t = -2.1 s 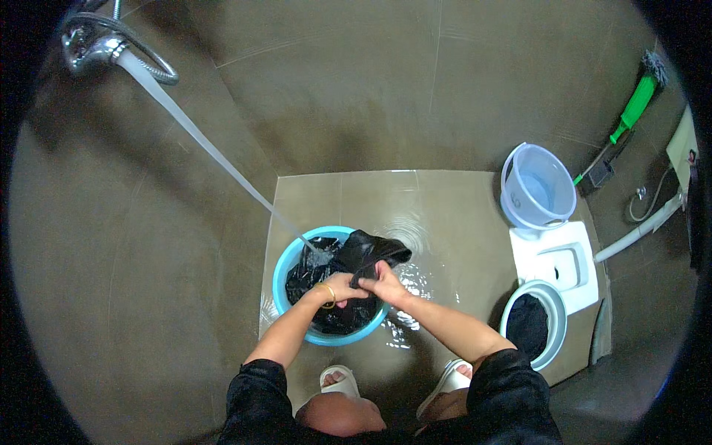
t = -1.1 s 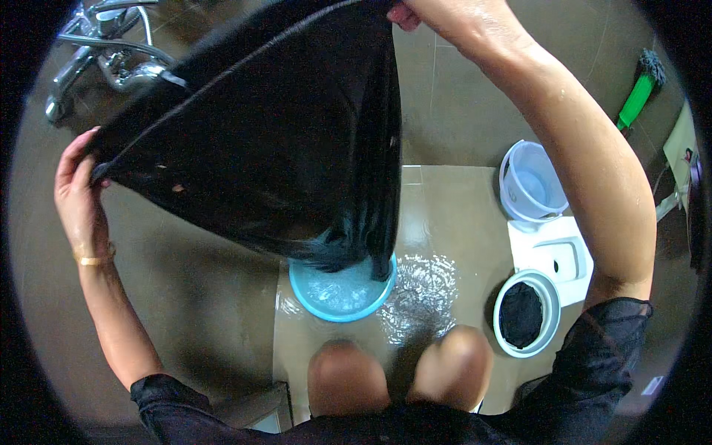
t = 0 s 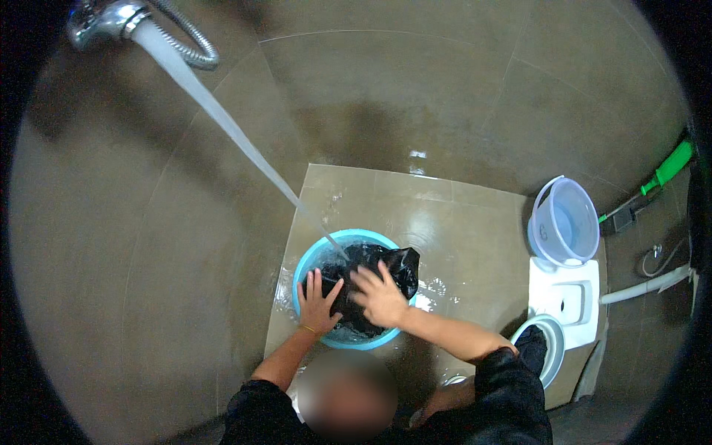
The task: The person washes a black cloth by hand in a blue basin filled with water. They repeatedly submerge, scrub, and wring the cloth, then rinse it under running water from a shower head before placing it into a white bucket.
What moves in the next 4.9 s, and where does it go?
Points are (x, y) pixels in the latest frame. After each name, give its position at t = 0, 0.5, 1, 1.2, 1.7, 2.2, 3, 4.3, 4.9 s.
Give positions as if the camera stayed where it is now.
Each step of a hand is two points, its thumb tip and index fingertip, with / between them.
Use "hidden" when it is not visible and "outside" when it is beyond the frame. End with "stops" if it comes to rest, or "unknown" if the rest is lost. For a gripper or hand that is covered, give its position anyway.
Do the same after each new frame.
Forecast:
black cloth: (360, 287) (354, 291) (356, 290) (365, 287) (351, 296) (355, 301) (360, 298) (362, 290) (351, 293)
left hand: (341, 314)/(342, 280) (338, 324)/(352, 285) (343, 311)/(351, 284) (350, 312)/(357, 284) (260, 295)/(276, 273) (295, 334)/(300, 316) (306, 331)/(304, 318) (337, 281)/(331, 268) (337, 293)/(334, 276)
right hand: (369, 309)/(354, 292) (370, 309)/(366, 283) (367, 302)/(366, 285) (390, 305)/(382, 292) (437, 262)/(417, 254) (424, 294)/(418, 288) (430, 287)/(431, 278) (374, 265)/(377, 250) (349, 287)/(348, 262)

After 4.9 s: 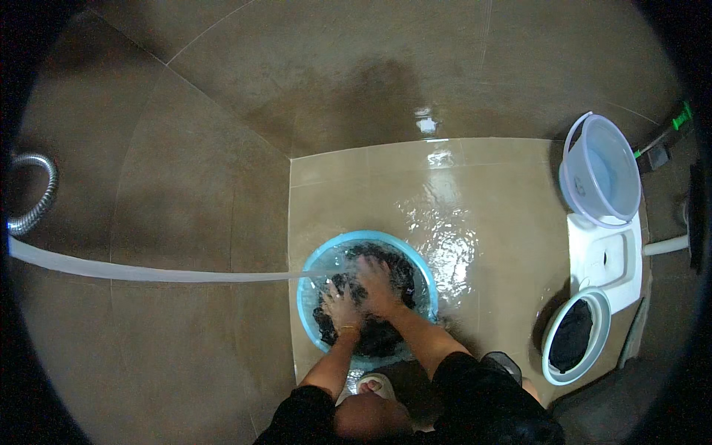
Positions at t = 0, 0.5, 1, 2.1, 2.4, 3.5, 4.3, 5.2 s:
black cloth: (366, 299) (373, 295) (324, 357) (360, 316) (361, 311) (358, 311) stops
left hand: (352, 300)/(344, 283) (357, 292)/(346, 275) (177, 306)/(193, 297) (358, 280)/(351, 264) (362, 276)/(356, 265) (363, 280)/(353, 264) (410, 290)/(399, 286) (357, 275)/(350, 272)
right hand: (361, 295)/(353, 268) (361, 306)/(363, 287) outside/(312, 429) (374, 287)/(380, 273) (411, 275)/(397, 268) (373, 292)/(385, 275) (394, 278)/(383, 275) (400, 269)/(388, 269)

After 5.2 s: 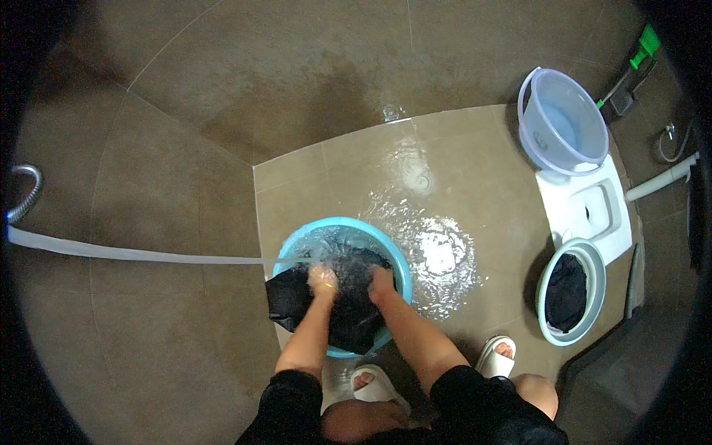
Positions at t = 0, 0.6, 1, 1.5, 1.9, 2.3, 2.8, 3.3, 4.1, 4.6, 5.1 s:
left hand: (337, 266)/(330, 265) (354, 241)/(349, 244) (338, 277)/(322, 262) (371, 281)/(360, 263) (332, 238)/(322, 248) (335, 288)/(333, 272) (280, 255)/(292, 257) (262, 276)/(282, 285) (339, 272)/(332, 261) (330, 269)/(320, 264) (315, 278)/(311, 264)
right hand: (376, 254)/(366, 255) (373, 259)/(361, 262) (353, 279)/(364, 264) (387, 248)/(366, 247) (368, 247)/(361, 255) (357, 275)/(369, 253) (376, 251)/(377, 250) (362, 303)/(377, 304) (348, 276)/(359, 261) (359, 264)/(367, 248) (387, 248)/(377, 247)

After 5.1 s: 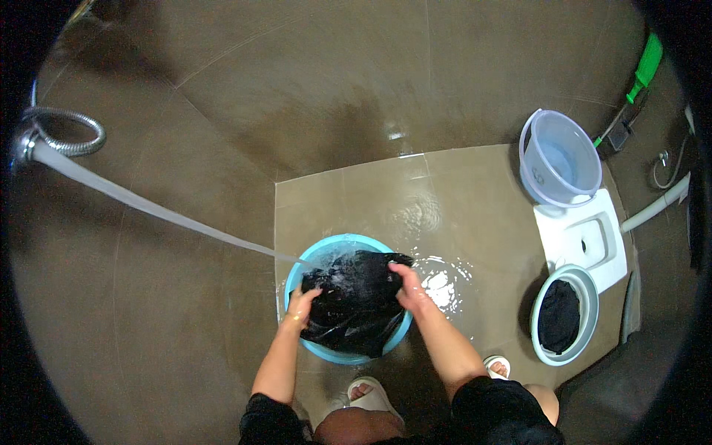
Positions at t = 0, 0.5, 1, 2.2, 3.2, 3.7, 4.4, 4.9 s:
black cloth: (352, 303) (366, 309) (338, 309) (350, 325) (201, 286) (357, 308) (347, 310) (352, 310)
left hand: (320, 291)/(317, 279) (331, 364)/(326, 325) (257, 292)/(276, 291) (329, 316)/(322, 290) (276, 356)/(259, 293) (338, 344)/(327, 315) (353, 319)/(334, 300) (331, 282)/(337, 275)
right hand: (388, 266)/(379, 266) (411, 249)/(401, 243) (383, 237)/(355, 246) (334, 274)/(326, 275) unknown

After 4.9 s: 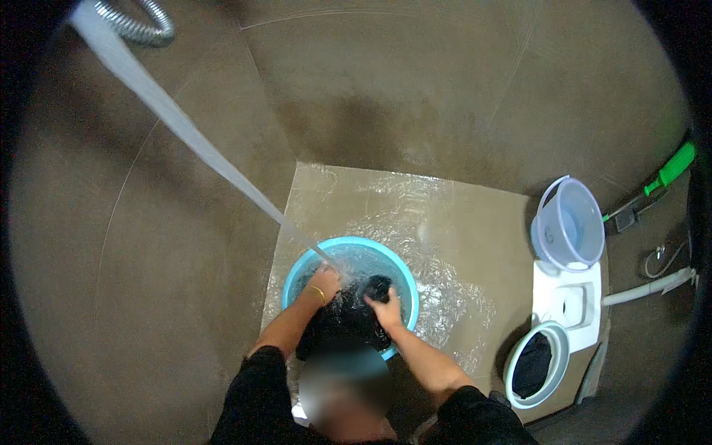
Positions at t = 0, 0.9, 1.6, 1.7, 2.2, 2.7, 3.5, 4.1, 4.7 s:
black cloth: (348, 314) (411, 309) (424, 302) (433, 301) (434, 287) (280, 331) (350, 307) (354, 298) (206, 296)
left hand: (335, 280)/(342, 274) (325, 266)/(318, 265) (349, 340)/(344, 292) (363, 346)/(362, 305) (356, 333)/(355, 322) (220, 354)/(236, 312) (342, 329)/(341, 311) (319, 312)/(327, 298) (87, 256)/(89, 221)
right hand: (364, 297)/(379, 284) (540, 276)/(528, 273) (537, 268)/(525, 265) (525, 268)/(514, 263) (533, 255)/(510, 232) (376, 284)/(378, 287) (369, 325)/(366, 302) (372, 293)/(383, 275) (305, 341)/(282, 352)

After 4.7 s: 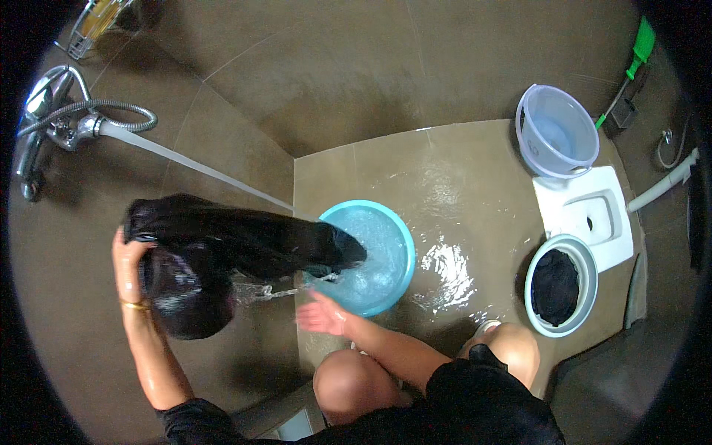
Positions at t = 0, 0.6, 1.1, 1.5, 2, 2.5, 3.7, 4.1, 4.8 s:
black cloth: (222, 250) (283, 212) (453, 171) (443, 191) (413, 177) (424, 173) (427, 196) (440, 195) (467, 157)
blue plastic basin: (358, 259) (358, 259) (363, 254) (339, 268) (303, 280) (319, 268) (360, 238) (360, 238) (349, 233)
left hand: (146, 238)/(145, 222) (254, 298)/(214, 245) (328, 294)/(339, 299) (287, 261)/(290, 269) (331, 293)/(320, 292) (272, 283)/(275, 290) (421, 177)/(417, 166) (421, 159)/(435, 173) (392, 266)/(399, 252)
right hand: (317, 289)/(305, 305) (333, 113)/(292, 123) (447, 120)/(438, 122) (444, 135)/(439, 138) (397, 134)/(394, 136) (416, 126)/(411, 127) (463, 142)/(425, 168) (429, 196)/(421, 199) (513, 111)/(489, 109)

